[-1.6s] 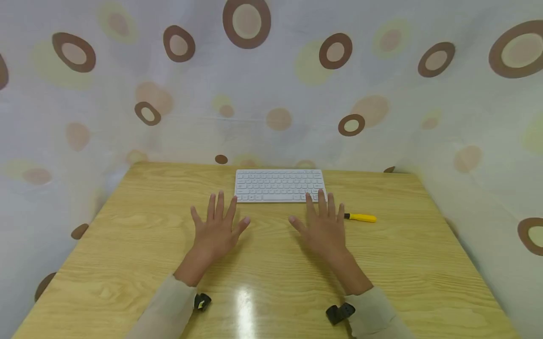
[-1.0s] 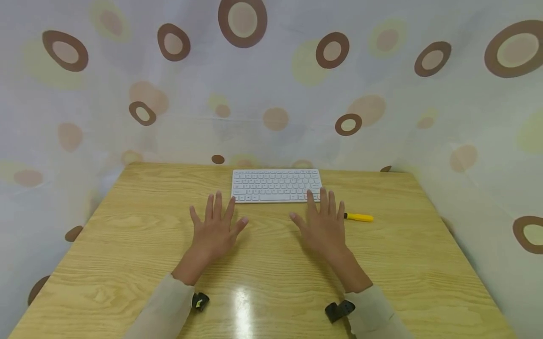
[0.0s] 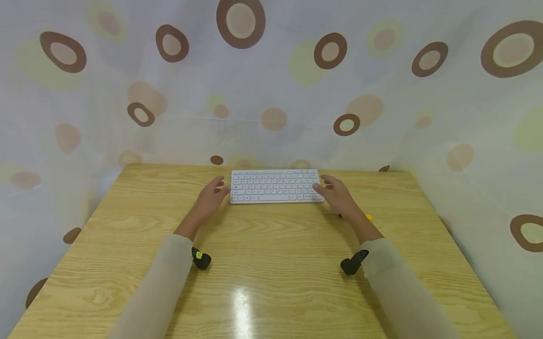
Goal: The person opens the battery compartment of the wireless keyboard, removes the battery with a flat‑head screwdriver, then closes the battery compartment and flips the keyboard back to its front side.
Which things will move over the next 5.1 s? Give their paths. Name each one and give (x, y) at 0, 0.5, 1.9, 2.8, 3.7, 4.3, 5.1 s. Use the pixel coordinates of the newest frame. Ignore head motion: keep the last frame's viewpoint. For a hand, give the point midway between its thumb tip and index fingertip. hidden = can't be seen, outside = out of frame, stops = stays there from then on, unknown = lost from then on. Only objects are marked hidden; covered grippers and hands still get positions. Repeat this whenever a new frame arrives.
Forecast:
white wireless keyboard: (276, 186) (276, 186) (274, 188) (265, 197) (259, 211) (265, 227) (278, 240)
left hand: (235, 181) (236, 175) (239, 174) (229, 182) (221, 196) (224, 208) (235, 218)
right hand: (321, 179) (322, 186) (321, 190) (315, 200) (311, 214) (319, 231) (335, 243)

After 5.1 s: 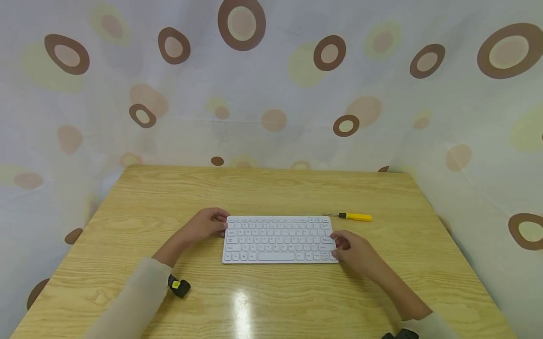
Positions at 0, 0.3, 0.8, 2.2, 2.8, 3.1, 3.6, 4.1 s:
white wireless keyboard: (279, 239) (279, 239) (278, 238) (268, 215) (268, 210) (269, 208) (280, 207) (288, 207)
left hand: (236, 218) (237, 219) (235, 217) (241, 170) (253, 156) (260, 153) (279, 149) (289, 146)
right hand: (335, 242) (336, 243) (334, 244) (312, 241) (299, 242) (295, 242) (299, 209) (293, 181)

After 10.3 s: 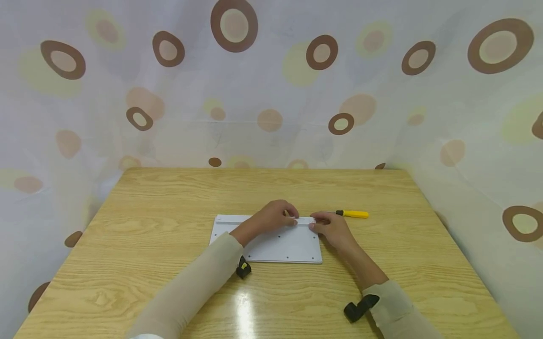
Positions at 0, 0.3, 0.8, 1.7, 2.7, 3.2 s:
small white battery cover: (300, 219) (301, 220) (301, 219) (300, 218) (242, 196) (235, 198)
left hand: (303, 218) (303, 218) (304, 218) (303, 216) (249, 195) (241, 197)

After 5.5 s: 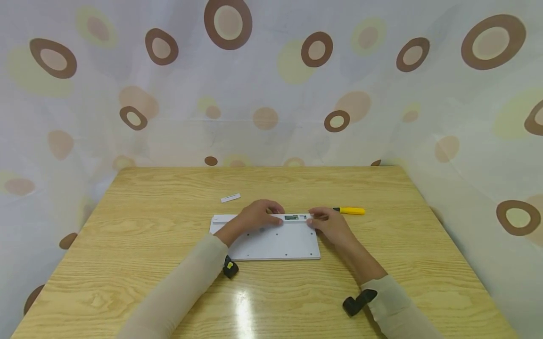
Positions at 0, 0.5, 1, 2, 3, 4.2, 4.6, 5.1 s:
yellow-handled screwdriver: (344, 210) (344, 210) (343, 210) (343, 212) (334, 200) (309, 202) (306, 201) (302, 201)
right hand: (315, 213) (350, 201) (358, 208) (359, 210) (349, 195) (316, 191) (310, 188) (303, 188)

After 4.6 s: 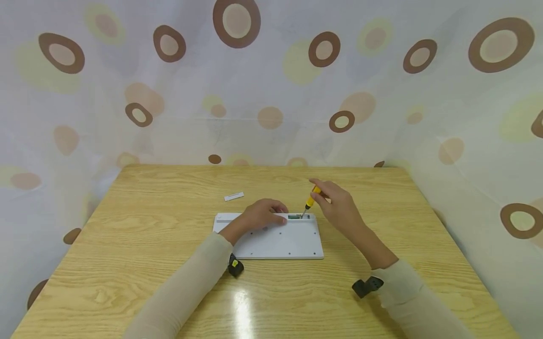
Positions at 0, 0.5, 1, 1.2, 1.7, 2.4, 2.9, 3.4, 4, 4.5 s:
yellow-handled screwdriver: (311, 201) (307, 201) (305, 199) (306, 199) (315, 199) (329, 213) stops
right hand: (315, 188) (308, 188) (306, 185) (308, 183) (323, 184) (344, 204) (345, 207) (346, 207) (348, 202) (343, 204)

